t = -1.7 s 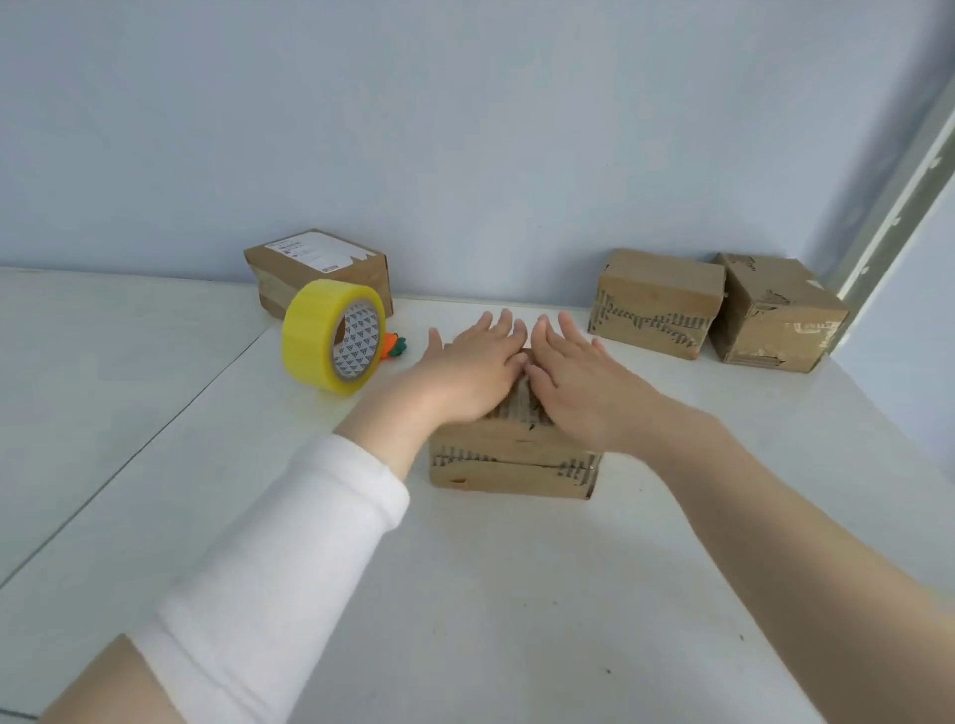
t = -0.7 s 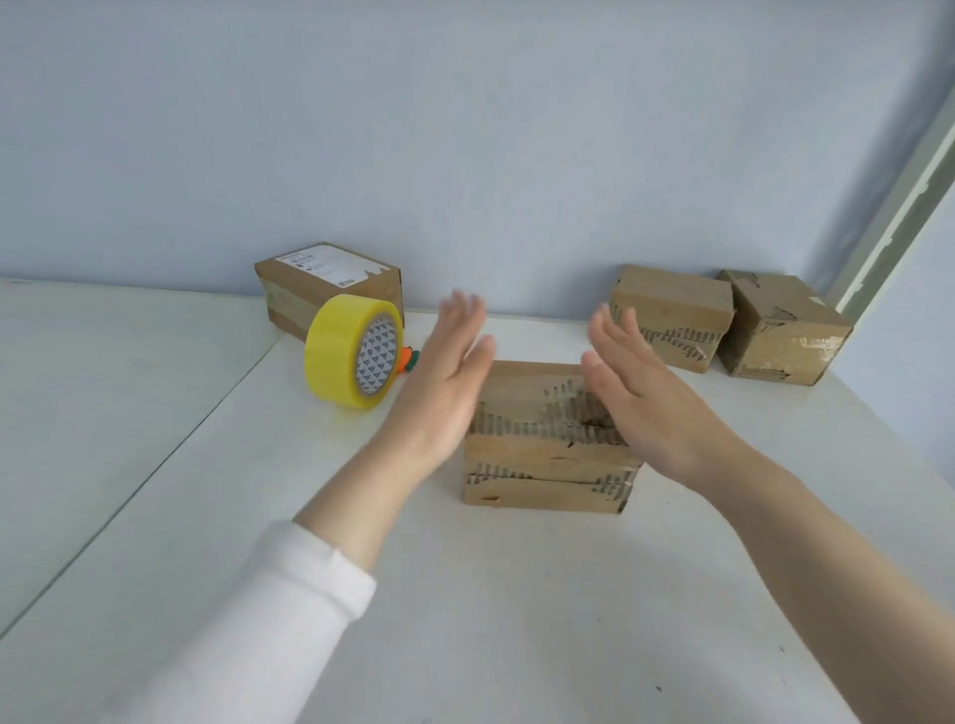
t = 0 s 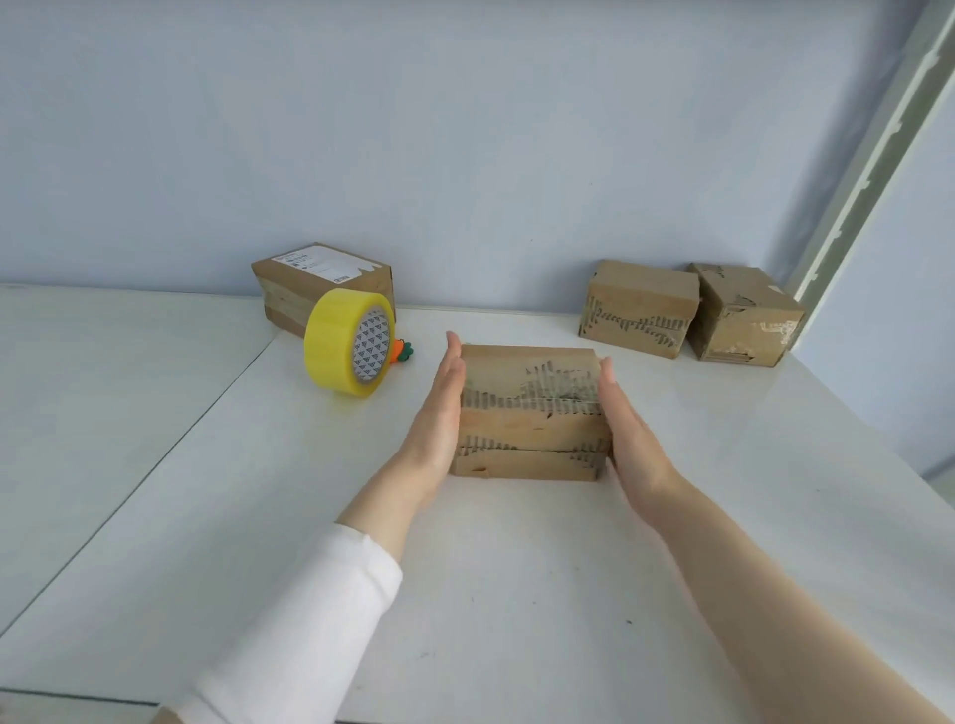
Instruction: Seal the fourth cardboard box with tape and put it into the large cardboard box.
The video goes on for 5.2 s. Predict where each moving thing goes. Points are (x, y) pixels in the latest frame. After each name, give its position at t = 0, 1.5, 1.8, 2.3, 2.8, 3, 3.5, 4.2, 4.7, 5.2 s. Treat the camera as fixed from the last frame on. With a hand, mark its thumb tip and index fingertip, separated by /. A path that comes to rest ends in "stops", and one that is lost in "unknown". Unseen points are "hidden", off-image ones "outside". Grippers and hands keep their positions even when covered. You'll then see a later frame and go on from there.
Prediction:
small taped cardboard box: (530, 412) (543, 435) (549, 419) (556, 441) (573, 440) (561, 436) (561, 436) (623, 522) outside hidden
left hand: (464, 351)/(468, 335) (538, 364)/(535, 327) (527, 393)/(498, 307) (457, 357)/(488, 376) (504, 380)/(499, 384) (519, 354)/(473, 311) (542, 399)/(523, 338) (616, 507)/(573, 373) unknown
right hand: (595, 359)/(577, 356) (548, 370)/(549, 329) (579, 399)/(576, 320) (642, 361)/(594, 390) (637, 373)/(588, 399) (630, 361)/(647, 325) (603, 429)/(595, 351) (655, 558)/(730, 424) unknown

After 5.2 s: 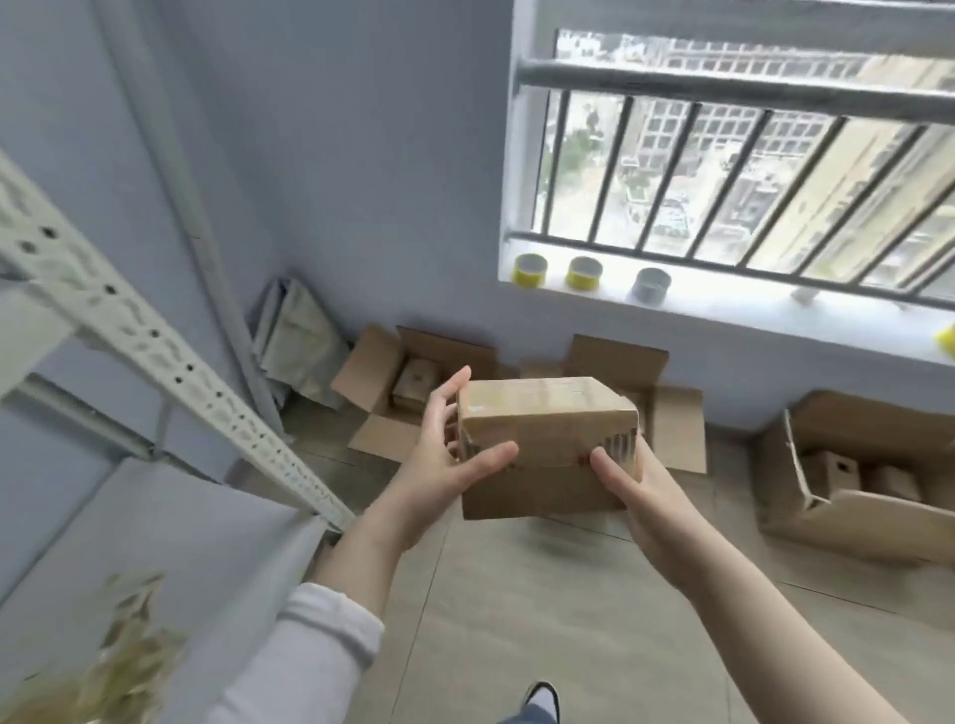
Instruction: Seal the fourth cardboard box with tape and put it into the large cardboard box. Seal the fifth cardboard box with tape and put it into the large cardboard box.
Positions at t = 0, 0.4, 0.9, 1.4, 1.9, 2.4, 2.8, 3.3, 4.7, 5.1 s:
small taped cardboard box: (548, 445) (607, 409) (590, 332) (640, 311) (612, 374) (583, 400) (583, 393) (596, 324) hidden hidden
left hand: (521, 457)/(477, 366) (600, 436)/(547, 351) (583, 326)/(548, 298) (625, 295)/(625, 285) (617, 375)/(589, 382) (574, 412)/(563, 404) (573, 399)/(558, 409) (567, 361)/(566, 360) outside outside
right hand: (580, 456)/(581, 395) (650, 402)/(658, 377) (633, 336)/(640, 309) (668, 302)/(686, 305) (612, 382)/(629, 392) (578, 412)/(594, 414) (582, 398)/(602, 407) (600, 330)/(591, 342) outside outside

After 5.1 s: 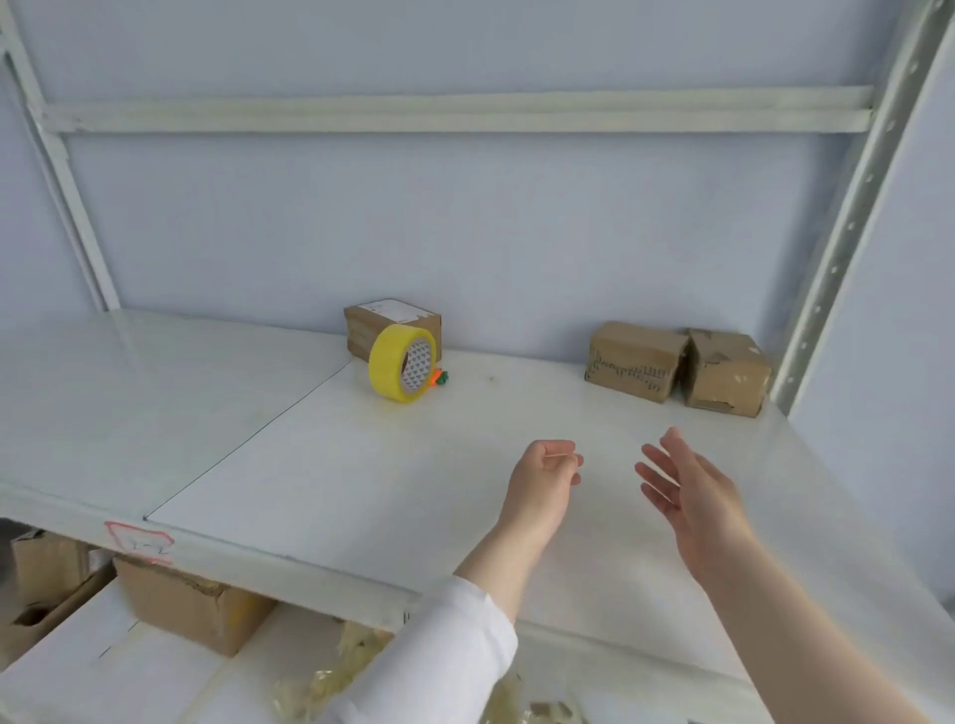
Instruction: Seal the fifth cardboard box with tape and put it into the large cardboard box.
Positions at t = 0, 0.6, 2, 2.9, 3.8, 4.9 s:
small torn cardboard box with a hole: (636, 360) (636, 360) (544, 372) (503, 400) (514, 423) (514, 423)
yellow tape roll: (403, 363) (403, 363) (403, 363) (403, 363) (402, 371) (374, 387)
orange carrot-shaped cutter: (437, 378) (437, 378) (437, 378) (437, 378) (437, 378) (428, 339)
left hand: (566, 459)/(577, 448) (594, 325)/(565, 330) (522, 337)/(536, 368) (480, 370)/(482, 375) (422, 321)/(418, 333) (392, 335)/(378, 344)
right hand: (668, 430)/(656, 437) (662, 343)/(690, 362) (550, 429)/(559, 349) (546, 386)/(545, 408) (502, 331)/(532, 317) (396, 324)/(402, 320)

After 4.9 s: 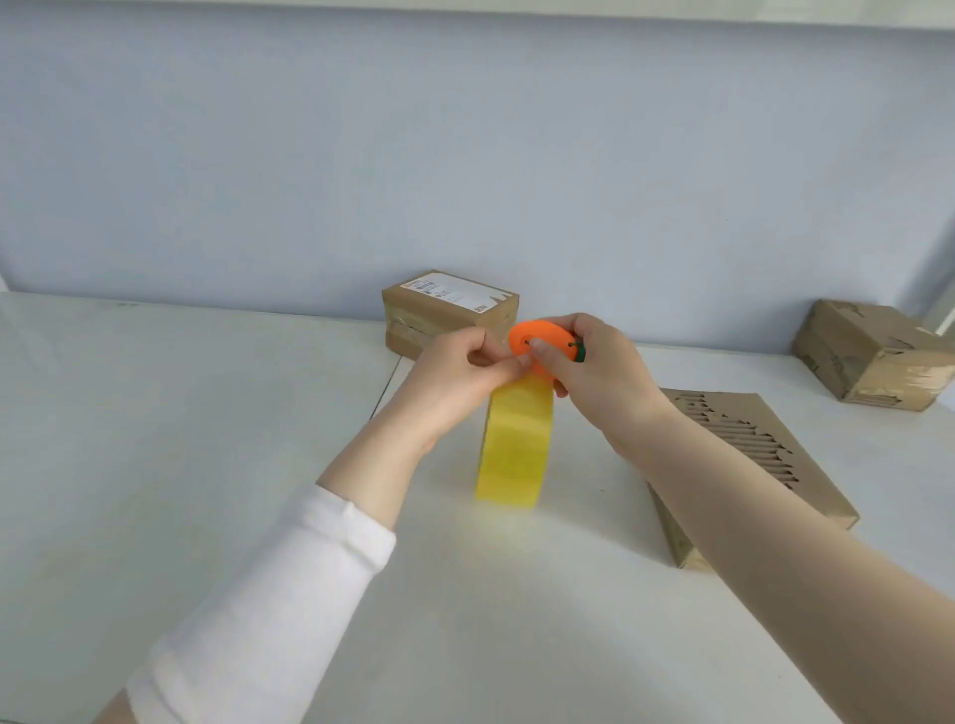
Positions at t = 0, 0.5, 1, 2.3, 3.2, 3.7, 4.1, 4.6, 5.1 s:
small torn cardboard box with a hole: (751, 467) (751, 467) (751, 467) (751, 467) (751, 467) (732, 477) (740, 480) (723, 486) (739, 455)
yellow tape roll: (516, 436) (711, 415) (816, 396) (798, 379) (761, 394) (789, 385) (807, 383) (836, 407) (900, 613)
orange carrot-shaped cutter: (545, 342) (866, 290) (796, 498) (848, 507) stops
left hand: (534, 353)/(514, 370) (705, 307)/(689, 326) (794, 272)/(786, 291) (754, 271)/(757, 271) (654, 361)/(655, 357) (651, 366)/(645, 378) (655, 376)/(657, 385) (652, 381)/(628, 397) (683, 369)/(671, 389)
right hand: (534, 335)/(534, 324) (864, 242)/(845, 270) (800, 460)/(820, 452) (808, 415)/(794, 397) (811, 322)/(760, 330) (805, 307)/(760, 323) (840, 304)/(792, 327) (849, 376)/(801, 422) (908, 574)/(852, 579)

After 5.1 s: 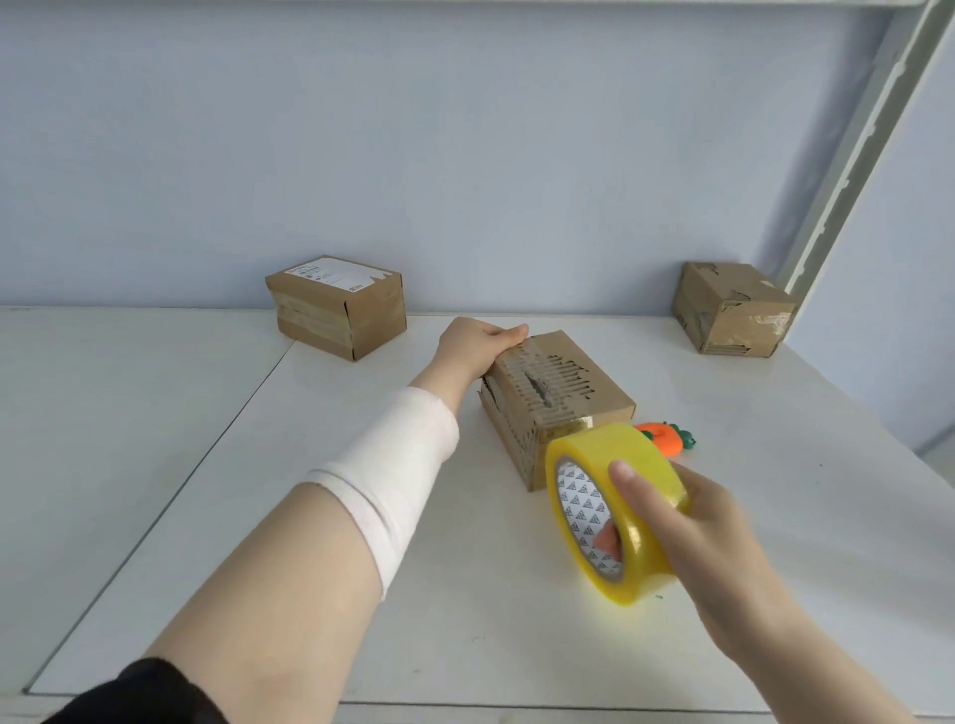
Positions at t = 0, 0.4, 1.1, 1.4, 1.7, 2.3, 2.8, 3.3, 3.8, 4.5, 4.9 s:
small torn cardboard box with a hole: (554, 400) (558, 406) (556, 401) (561, 382) (548, 394) (526, 379) (516, 364) (515, 357) (512, 399) (517, 425) (519, 400)
yellow tape roll: (616, 511) (602, 498) (601, 499) (614, 471) (586, 308) (548, 285) (569, 398) (565, 419) (512, 310) (521, 341) (582, 493)
left hand: (530, 330)/(525, 350) (555, 359)/(565, 329) (587, 391)/(610, 360) (553, 393)/(573, 356) (505, 307)/(538, 314) (480, 310)/(496, 327) (481, 310)/(507, 321) (513, 340)/(512, 303) (458, 320)/(486, 330) (483, 346)/(491, 349) (478, 339)/(505, 337)
right hand: (596, 472)/(592, 489) (600, 454)/(574, 468) (597, 452)/(568, 460) (624, 416)/(585, 453) (594, 202)/(542, 275) (558, 219)/(528, 291) (588, 394)/(558, 420) (572, 412)/(556, 421) (509, 241)/(494, 296) (510, 345)/(503, 366) (588, 488)/(569, 496)

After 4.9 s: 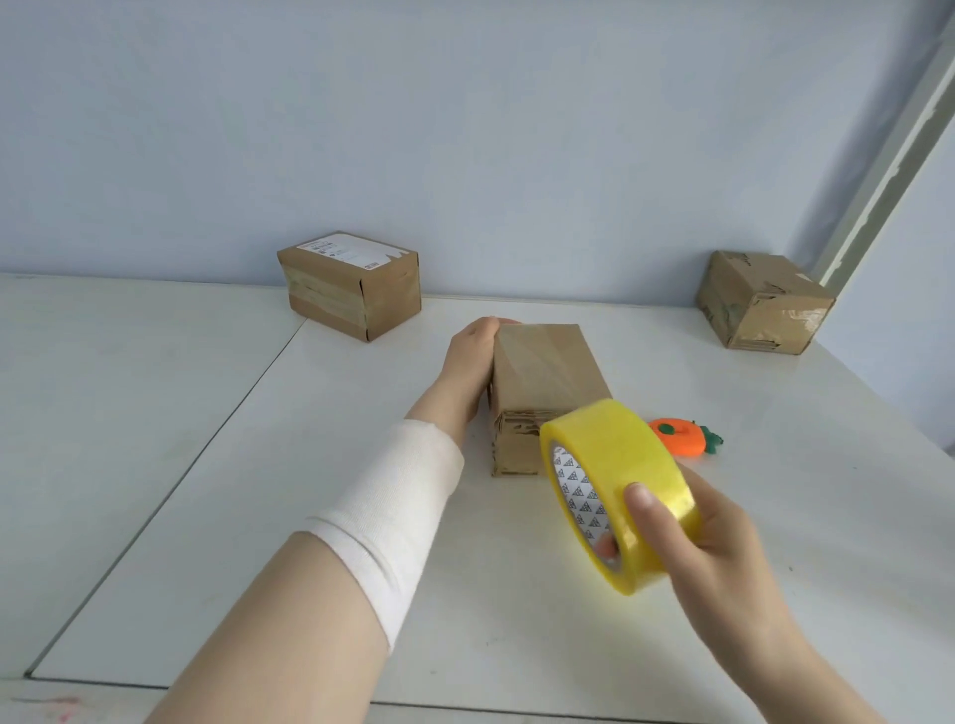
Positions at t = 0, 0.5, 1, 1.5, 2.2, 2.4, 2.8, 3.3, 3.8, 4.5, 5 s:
small torn cardboard box with a hole: (546, 391) (537, 399) (535, 351) (524, 348) (524, 351) (546, 401) (539, 402) (532, 404) (560, 401) (523, 367) (530, 349)
yellow tape roll: (618, 494) (646, 428) (558, 229) (594, 285) (611, 314) (574, 292) (560, 297) (620, 364) (629, 502) (615, 491) (586, 484)
left hand: (499, 324)/(528, 323) (526, 375)/(538, 339) (487, 272)/(516, 279) (484, 277)/(512, 285) (516, 284)/(512, 265) (504, 304)/(508, 328) (499, 325)/(507, 328) (499, 324)/(508, 329) (539, 307)/(533, 270) (573, 343)/(580, 321) (542, 377)/(536, 408)
right hand: (626, 490)/(601, 496) (721, 380)/(635, 407) (549, 218)/(533, 244) (587, 290)/(588, 299) (656, 239)/(599, 289) (578, 184)/(550, 255) (559, 266)/(536, 317) (630, 316)/(596, 377) (619, 435)/(593, 475) (602, 385)/(582, 448) (645, 394)/(635, 428)

